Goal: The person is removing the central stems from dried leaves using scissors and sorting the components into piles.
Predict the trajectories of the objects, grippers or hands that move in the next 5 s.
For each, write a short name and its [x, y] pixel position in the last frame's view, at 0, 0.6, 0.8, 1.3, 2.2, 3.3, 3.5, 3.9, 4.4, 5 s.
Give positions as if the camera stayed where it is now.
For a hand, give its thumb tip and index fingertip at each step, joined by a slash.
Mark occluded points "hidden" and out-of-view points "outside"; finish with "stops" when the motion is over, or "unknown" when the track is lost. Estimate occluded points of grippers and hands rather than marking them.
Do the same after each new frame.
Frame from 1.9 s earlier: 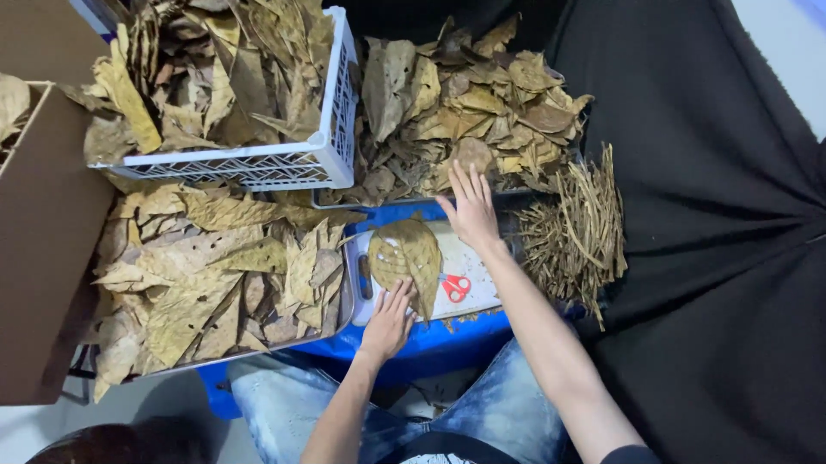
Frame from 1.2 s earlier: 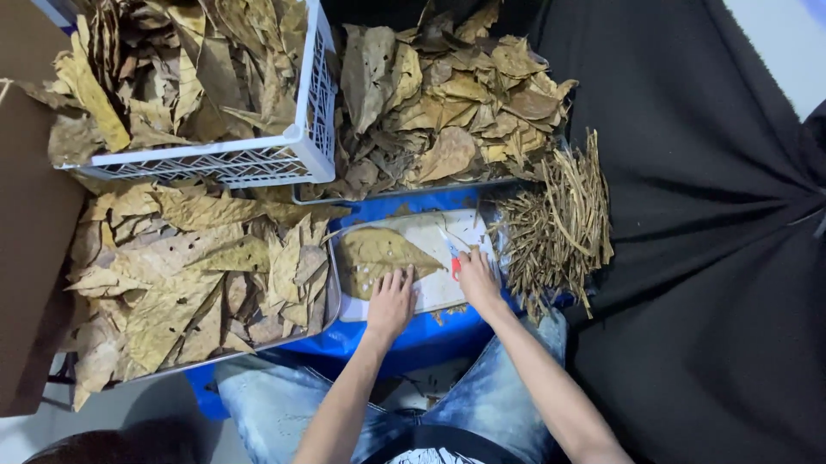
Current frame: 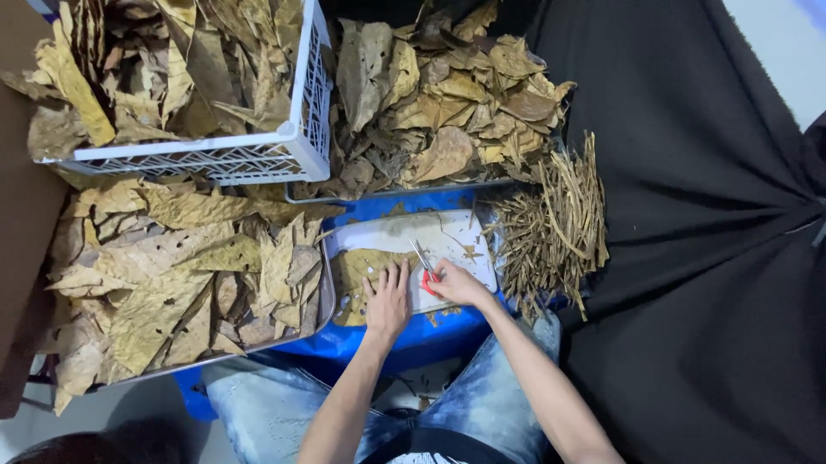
red-handled scissors: [426, 271] [426, 268] [426, 266] [434, 268] [435, 264] [435, 264] [435, 264] [435, 264] [434, 268] [449, 284]
dried leaf with holes: [366, 277] [367, 278] [367, 278] [371, 255] [374, 251] [375, 251] [375, 249] [378, 246] [380, 239] [372, 236]
left hand: [405, 293]/[404, 261] [401, 294]/[402, 262] [400, 294]/[400, 262] [400, 299]/[410, 280] [414, 306]/[410, 283] [416, 308]/[409, 283] [417, 306]/[408, 282] [415, 308]/[407, 282] [414, 306]/[404, 277] [413, 307]/[402, 270]
right hand: [427, 286]/[436, 280] [425, 289]/[428, 265] [432, 285]/[432, 265] [442, 275]/[435, 262] [431, 221]/[418, 213] [444, 220]/[436, 216] [470, 212]/[466, 210] [488, 203]/[479, 198] [442, 279]/[442, 265] [464, 296]/[462, 294]

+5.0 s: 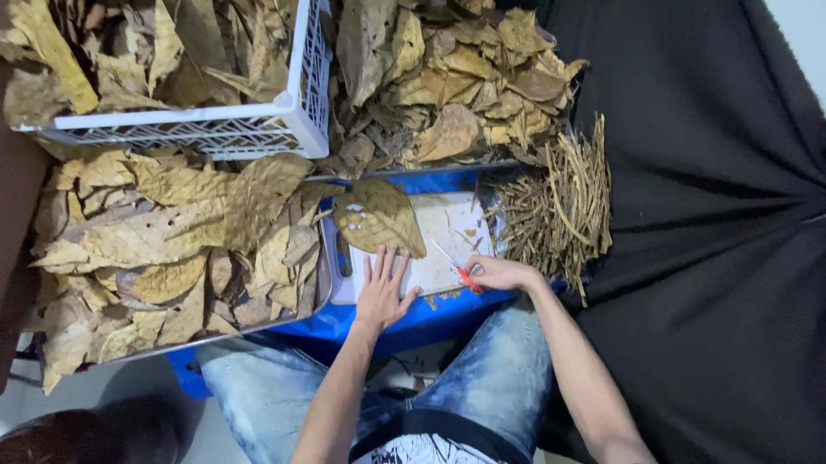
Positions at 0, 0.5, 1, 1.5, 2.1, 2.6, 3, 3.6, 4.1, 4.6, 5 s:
red-handled scissors: [458, 269] [437, 271] [438, 268] [435, 267] [433, 265] [431, 263] [431, 260] stops
dried leaf with holes: [378, 218] [378, 216] [379, 216] [380, 216] [380, 216] [383, 218] [385, 220] [389, 223] [391, 226] stops
right hand: [472, 281]/[469, 279] [446, 285]/[447, 278] [447, 291]/[452, 275] [443, 285]/[447, 271] [442, 278]/[444, 267] [442, 276]/[443, 266] [439, 274]/[446, 265] [439, 274]/[445, 264] stops

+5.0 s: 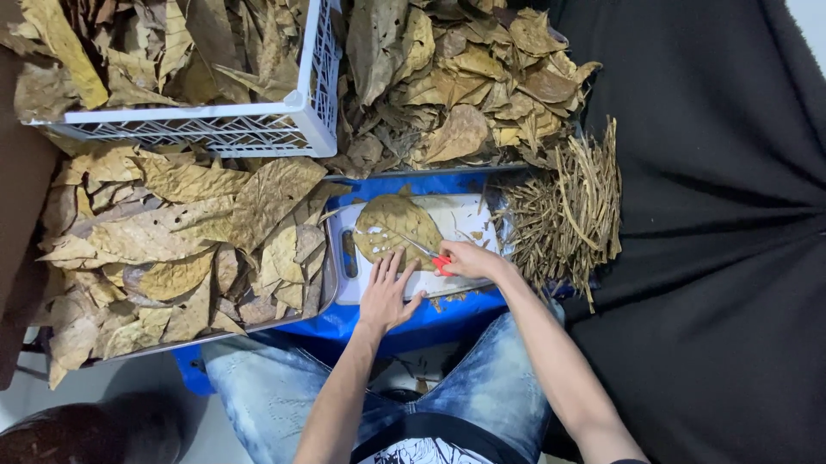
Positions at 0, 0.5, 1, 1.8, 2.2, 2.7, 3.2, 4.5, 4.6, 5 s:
red-handled scissors: [432, 256] [433, 254] [432, 254] [428, 253] [426, 251] [423, 252] [421, 252] [433, 231] stops
dried leaf with holes: [396, 231] [401, 233] [404, 234] [410, 240] [410, 241] [413, 244] [417, 246] [404, 252] [401, 248] [387, 240]
right hand: [443, 272]/[444, 262] [443, 271]/[444, 261] [442, 271]/[443, 260] [436, 271]/[439, 259] [435, 267]/[438, 256] [430, 268]/[434, 255] [428, 267]/[434, 255] [440, 246]/[440, 236] [443, 244]/[442, 231] [447, 244]/[446, 230]

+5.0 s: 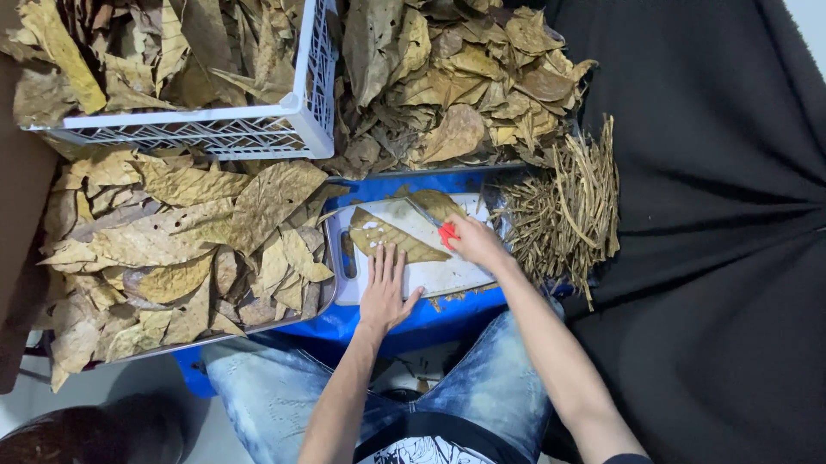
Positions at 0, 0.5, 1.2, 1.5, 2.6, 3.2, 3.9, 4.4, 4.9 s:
red-handled scissors: [439, 226] [476, 265] [456, 258] [458, 258] [444, 260] [441, 258] [439, 255] [435, 253] [430, 250]
right hand: [449, 243]/[447, 228] [488, 284]/[490, 275] [466, 278]/[467, 264] [469, 276]/[466, 261] [455, 278]/[459, 269] [452, 272]/[458, 263] [449, 267]/[453, 257] [442, 268]/[449, 257] [435, 267]/[445, 253]

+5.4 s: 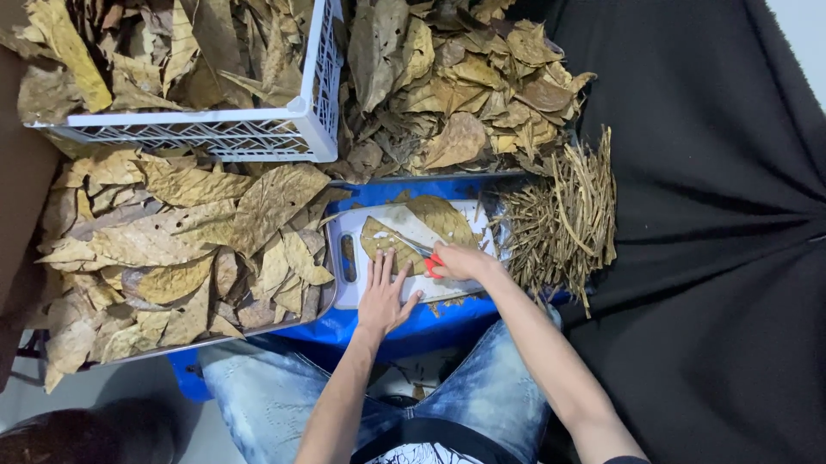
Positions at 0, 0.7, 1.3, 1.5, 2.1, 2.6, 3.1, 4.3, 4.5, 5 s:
red-handled scissors: [427, 255] [427, 254] [425, 254] [425, 255] [415, 250] [412, 246] [414, 243] [445, 254] stops
dried leaf with holes: [395, 249] [401, 252] [407, 257] [405, 258] [409, 261] [409, 260] [409, 262] stops
left hand: [422, 294]/[410, 261] [423, 294]/[409, 259] [422, 294]/[410, 266] [414, 286]/[400, 258] [403, 280]/[391, 241] [403, 281]/[392, 242] [403, 281]/[393, 242] [404, 280]/[400, 252] [404, 296]/[399, 274] [402, 296]/[398, 273]
right hand: [434, 272]/[442, 260] [434, 269]/[440, 257] [431, 269]/[439, 258] [434, 270]/[441, 260] [434, 263]/[434, 262] [431, 263]/[432, 258] [435, 263]/[435, 256] [456, 233]/[471, 219] [457, 233]/[474, 218] [457, 232]/[459, 214]

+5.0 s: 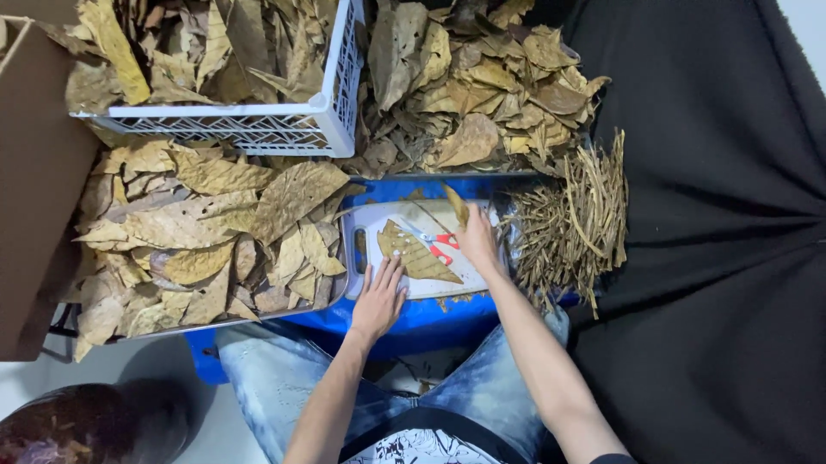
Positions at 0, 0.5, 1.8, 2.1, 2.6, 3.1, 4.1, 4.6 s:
dried leaf with holes: [412, 255] [412, 255] [412, 255] [412, 255] [401, 267] [400, 261] [402, 259] [269, 227]
brown dried leaf half: [457, 208] [444, 227] [404, 236] [401, 253] [408, 263] [409, 259] [404, 248] [286, 206]
left hand: [405, 289]/[403, 267] [400, 289]/[407, 261] [393, 287]/[392, 262] [404, 290]/[405, 265] [404, 291]/[402, 269] [406, 295]/[399, 271] [393, 276]/[370, 244] [289, 208]/[262, 195]
right hand: [462, 230]/[465, 213] [431, 251]/[446, 229] [424, 250]/[418, 229] [422, 260]/[414, 246] [414, 242]/[407, 225] [407, 229]/[407, 227] [406, 261]/[408, 244] [347, 218]/[345, 189]

